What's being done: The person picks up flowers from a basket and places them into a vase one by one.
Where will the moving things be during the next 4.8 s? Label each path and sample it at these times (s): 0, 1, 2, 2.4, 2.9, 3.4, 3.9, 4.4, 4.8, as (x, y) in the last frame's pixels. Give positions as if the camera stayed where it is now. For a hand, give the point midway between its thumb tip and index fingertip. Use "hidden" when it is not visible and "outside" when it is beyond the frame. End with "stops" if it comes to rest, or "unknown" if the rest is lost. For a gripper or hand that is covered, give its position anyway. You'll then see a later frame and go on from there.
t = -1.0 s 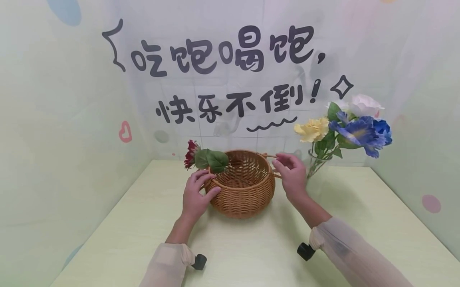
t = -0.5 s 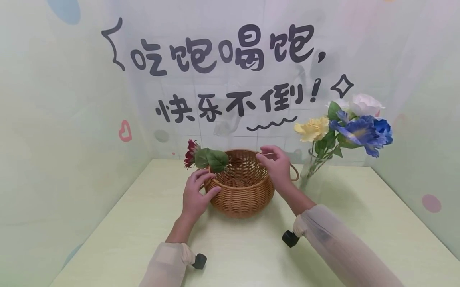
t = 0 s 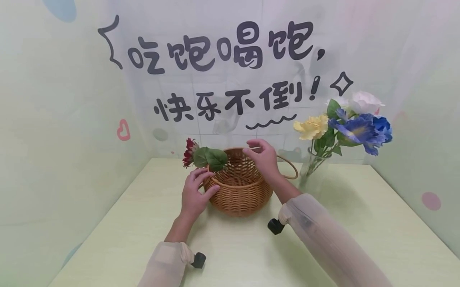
red artificial flower with green leaves: (206, 157) (206, 157) (207, 157) (205, 157) (207, 144) (215, 134) (226, 119) (234, 116) (234, 113)
right hand: (239, 146) (224, 154) (221, 171) (221, 172) (222, 166) (224, 159) (230, 149) (232, 147) (231, 146)

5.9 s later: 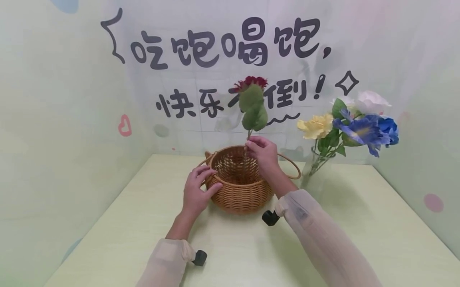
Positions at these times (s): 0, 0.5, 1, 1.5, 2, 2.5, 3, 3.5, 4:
red artificial flower with green leaves: (253, 104) (272, 98) (294, 89) (312, 88) (326, 96) (340, 104) (362, 103) (394, 94) (428, 94)
right hand: (241, 140) (251, 134) (264, 127) (279, 128) (294, 136) (309, 142) (328, 140) (344, 130) (358, 126)

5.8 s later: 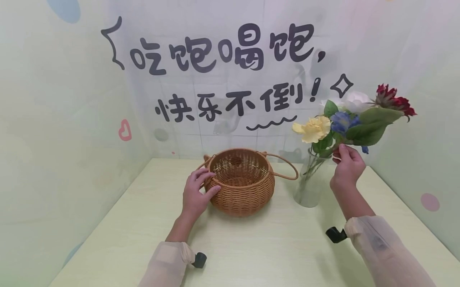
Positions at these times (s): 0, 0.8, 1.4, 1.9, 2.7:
red artificial flower with green leaves: (376, 120) (367, 128) (367, 132) (364, 134) (358, 134)
right hand: (332, 144) (327, 150) (328, 154) (327, 157) unknown

